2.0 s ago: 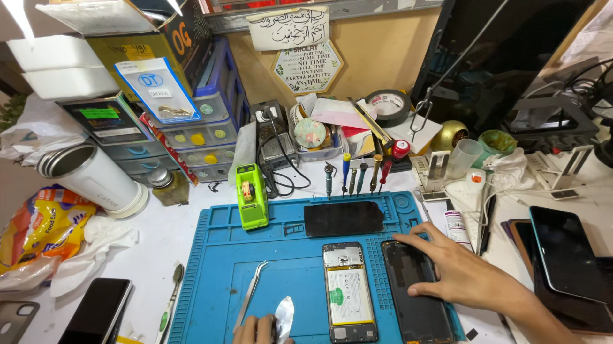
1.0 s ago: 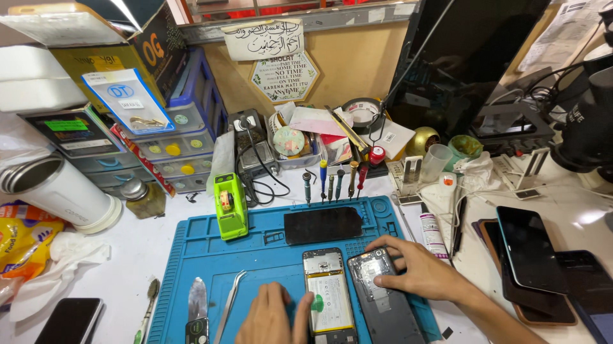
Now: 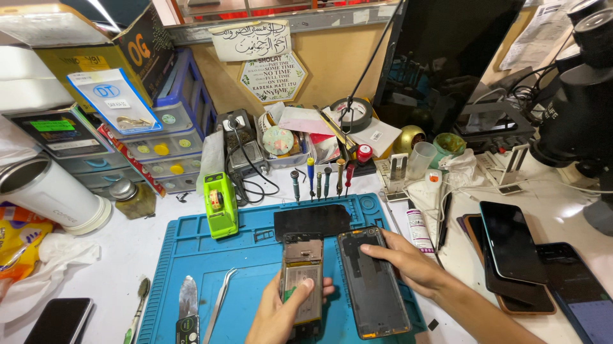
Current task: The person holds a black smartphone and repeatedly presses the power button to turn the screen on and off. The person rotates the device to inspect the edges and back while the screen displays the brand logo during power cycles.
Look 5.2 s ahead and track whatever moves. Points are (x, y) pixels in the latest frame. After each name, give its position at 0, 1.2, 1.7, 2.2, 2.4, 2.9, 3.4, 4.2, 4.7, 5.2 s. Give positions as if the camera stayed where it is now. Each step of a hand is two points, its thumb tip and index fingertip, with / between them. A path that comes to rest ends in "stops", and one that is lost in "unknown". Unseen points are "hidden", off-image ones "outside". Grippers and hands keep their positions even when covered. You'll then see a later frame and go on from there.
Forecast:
black smartphone: (302, 285) (311, 277) (319, 282) (320, 282) (321, 282) (317, 288) (319, 293) (312, 315) (319, 313) (322, 293)
black phone back cover: (374, 283) (345, 279) hidden hidden hidden hidden hidden hidden hidden hidden
left hand: (310, 274)/(307, 261) (290, 266)/(298, 260) (303, 280)/(300, 262) (304, 277)/(297, 284) (307, 279)/(294, 291) (313, 284)/(287, 301) (310, 281)/(286, 284) (310, 286)/(320, 285) (307, 282)/(318, 280) (292, 276)/(298, 275)
right hand: (363, 247)/(379, 229) (342, 277)/(330, 258) (340, 293)/(323, 274) (338, 293)/(322, 275) (337, 294)/(321, 276) (334, 304)/(318, 285) (335, 308)/(320, 292) (335, 327)/(312, 310) (338, 315)/(324, 292) (342, 298)/(336, 290)

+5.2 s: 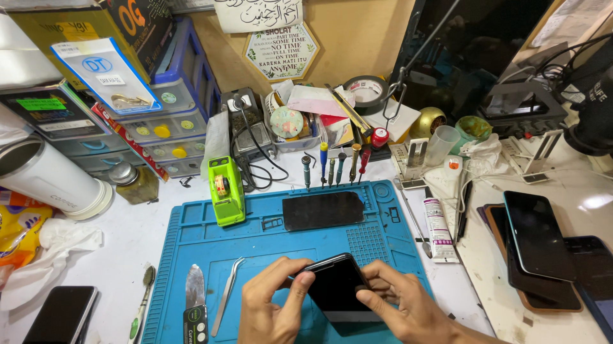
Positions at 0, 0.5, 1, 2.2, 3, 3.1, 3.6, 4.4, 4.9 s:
black smartphone: (341, 290) (342, 291) (344, 287) (363, 256) (356, 258) (356, 257) (357, 244) (344, 250) (354, 291)
left hand: (308, 272)/(314, 270) (317, 272)/(313, 285) (328, 275)/(314, 296) (340, 287)/(318, 309) (322, 267)/(324, 304) (321, 267)/(324, 302) (330, 271)/(334, 303) (355, 292)/(350, 316) (336, 275)/(333, 273)
right hand: (359, 293)/(351, 283) (360, 290)/(367, 286) (363, 284)/(354, 260) (373, 253)/(363, 238) (366, 256)/(356, 234) (367, 253)/(355, 243) (357, 282)/(374, 312) (365, 302)/(366, 304) (368, 315)/(388, 316)

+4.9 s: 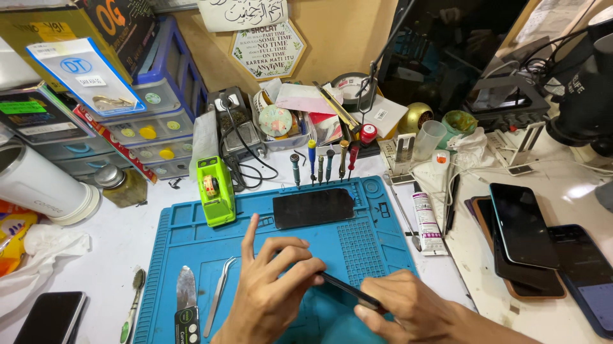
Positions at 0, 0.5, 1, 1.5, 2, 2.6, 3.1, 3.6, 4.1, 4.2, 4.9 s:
black smartphone: (343, 287) (339, 278) (335, 276) (333, 296) (347, 263) (341, 270) (344, 271) (341, 274) (334, 287) stops
left hand: (324, 271)/(321, 269) (307, 271)/(307, 267) (293, 269)/(296, 269) (310, 253)/(314, 259) (297, 239)/(317, 222) (295, 249)/(313, 243) (295, 252)/(313, 248) (299, 249)/(308, 261) (312, 234)/(278, 267) (309, 236)/(286, 268) (311, 231)/(298, 266)
right hand: (357, 310)/(377, 310) (372, 276)/(365, 268) (378, 270)/(372, 262) (349, 298)/(339, 283) (363, 262)/(346, 247) (358, 267)/(345, 265) (359, 266)/(343, 260) (356, 270)/(354, 277) (349, 284)/(343, 287) (351, 281)/(357, 290) (349, 279)/(340, 281)

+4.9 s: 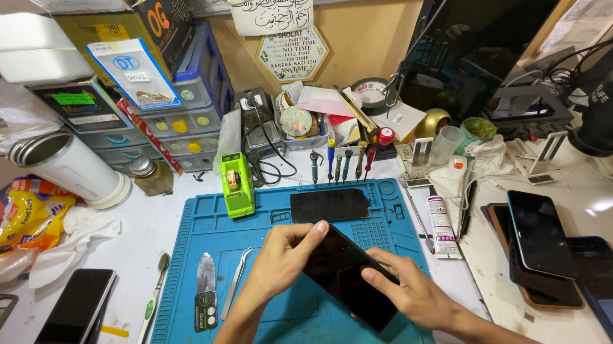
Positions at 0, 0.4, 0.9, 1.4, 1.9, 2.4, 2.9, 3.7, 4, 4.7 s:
black smartphone: (349, 276) (356, 271) (358, 272) (361, 260) (360, 264) (360, 263) (362, 260) (361, 261) (362, 261) (359, 266)
left hand: (325, 224)/(312, 256) (280, 224)/(276, 247) (312, 249)/(312, 264) (343, 269)/(324, 205) (341, 271)/(326, 207) (336, 264)/(329, 210) (335, 252)/(329, 204) (336, 254)/(331, 203) (336, 258)/(334, 207) (332, 253)/(334, 213)
right hand: (360, 271)/(351, 274) (373, 265)/(364, 267) (371, 268)/(368, 275) (373, 254)/(354, 250) (372, 258)/(354, 250) (373, 259)/(354, 247) (374, 261)/(356, 241) (368, 265)/(356, 227) (370, 266)/(358, 231) (368, 270)/(357, 232)

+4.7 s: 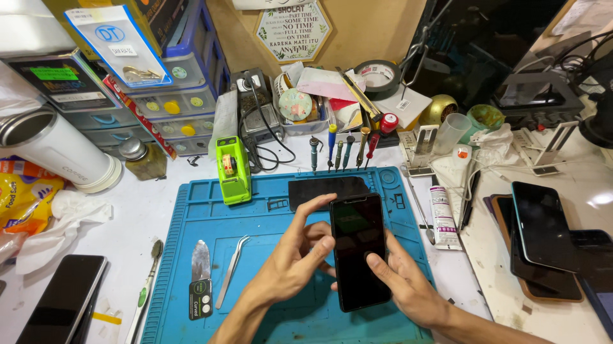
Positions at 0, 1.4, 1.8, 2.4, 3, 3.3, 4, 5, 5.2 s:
black smartphone: (361, 252) (362, 255) (360, 255) (356, 258) (357, 258) (355, 261) stops
left hand: (333, 239)/(336, 198) (332, 236)/(339, 199) (330, 232)/(340, 200) (325, 222)/(335, 204) (329, 229)/(339, 204) (321, 216)/(332, 211) (320, 217)/(329, 215) (295, 198)/(302, 229) (310, 212)/(303, 182)
right hand: (370, 257)/(359, 218) (369, 260)/(356, 225) (368, 261)/(357, 222) (364, 263)/(351, 224) (365, 261)/(351, 229) (363, 267)/(347, 232) (362, 266)/(349, 227) (359, 272)/(343, 244) (362, 266)/(345, 234)

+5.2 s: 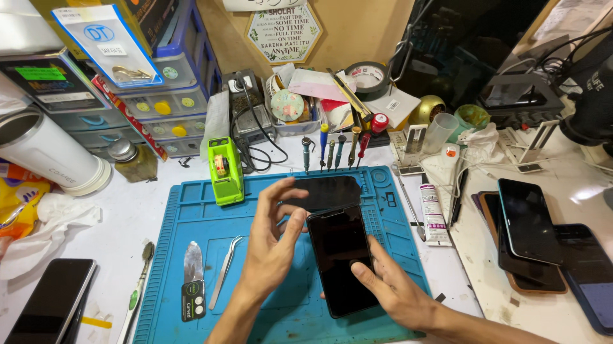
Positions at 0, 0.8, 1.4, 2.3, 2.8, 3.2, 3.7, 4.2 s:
black smartphone: (343, 262) (346, 258) (356, 233) (359, 228) (363, 225) (360, 230) (338, 244) (349, 240)
left hand: (301, 212)/(294, 182) (353, 292)/(368, 245) (337, 270)/(334, 242) (329, 253)/(345, 264) (337, 258)/(351, 260) (329, 257)/(346, 261) (308, 233)/(300, 277) (324, 252)/(327, 277)
right hand: (352, 264)/(336, 233) (359, 264)/(368, 232) (363, 225)/(353, 201) (369, 224)/(350, 210) (373, 222)/(354, 207) (370, 228)/(353, 211) (346, 242)/(336, 212) (358, 236)/(342, 218)

